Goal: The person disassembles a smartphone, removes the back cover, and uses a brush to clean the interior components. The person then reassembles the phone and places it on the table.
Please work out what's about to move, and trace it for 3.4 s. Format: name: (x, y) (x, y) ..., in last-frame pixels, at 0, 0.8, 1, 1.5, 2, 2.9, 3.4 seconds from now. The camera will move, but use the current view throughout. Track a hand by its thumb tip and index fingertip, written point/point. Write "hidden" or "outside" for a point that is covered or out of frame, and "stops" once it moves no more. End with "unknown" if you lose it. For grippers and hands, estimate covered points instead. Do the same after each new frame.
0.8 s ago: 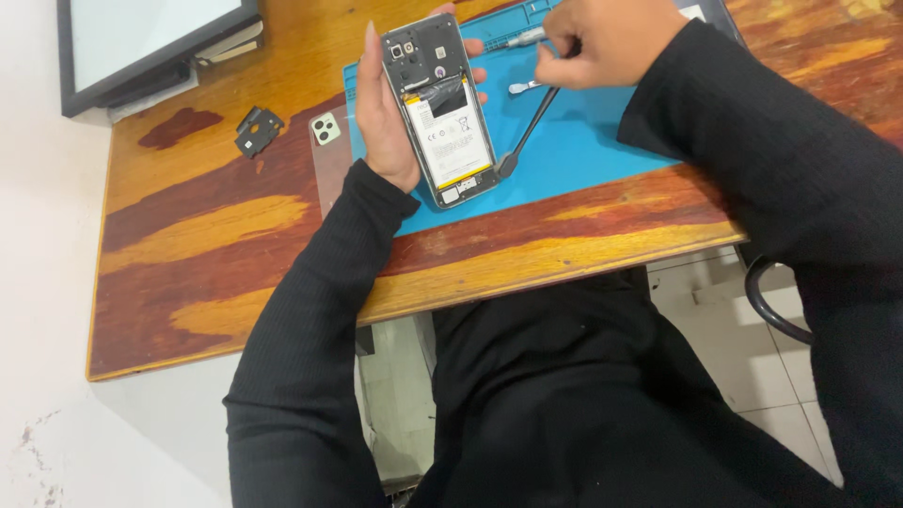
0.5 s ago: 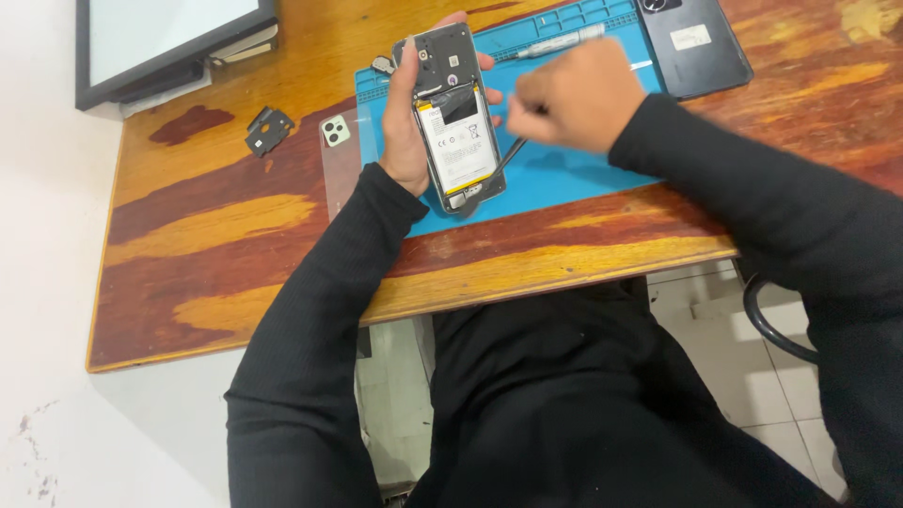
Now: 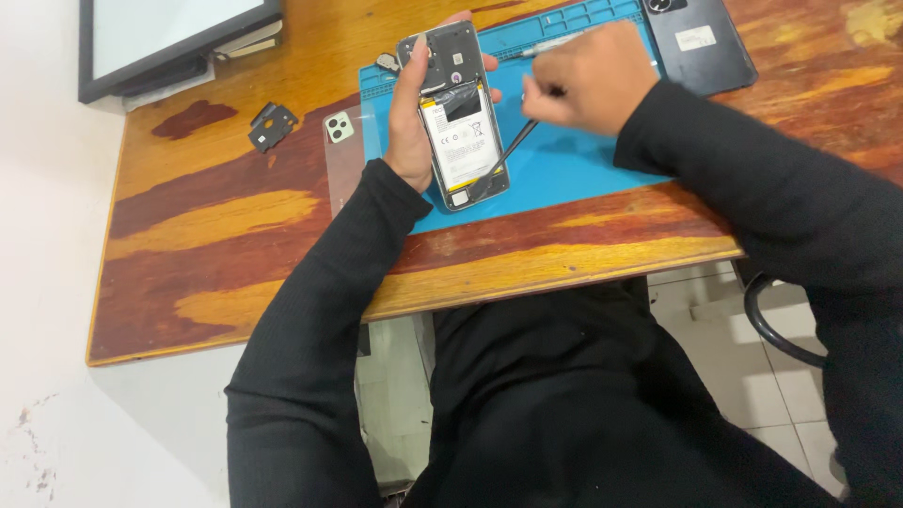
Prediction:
black cleaning brush: (521, 137) (506, 140) (529, 94) (512, 84) (494, 136) (508, 155) (504, 86)
left hand: (413, 51)/(465, 15) (411, 47)/(466, 15) (430, 64)/(465, 19) (420, 63)/(469, 21) (382, 46)/(472, 14) (374, 52)/(473, 13) (371, 62)/(472, 17)
right hand: (524, 89)/(562, 96) (515, 81)/(550, 92) (554, 35)/(581, 57) (543, 30)/(574, 61) (510, 81)/(551, 94) (511, 174)/(554, 130) (515, 106)/(555, 79)

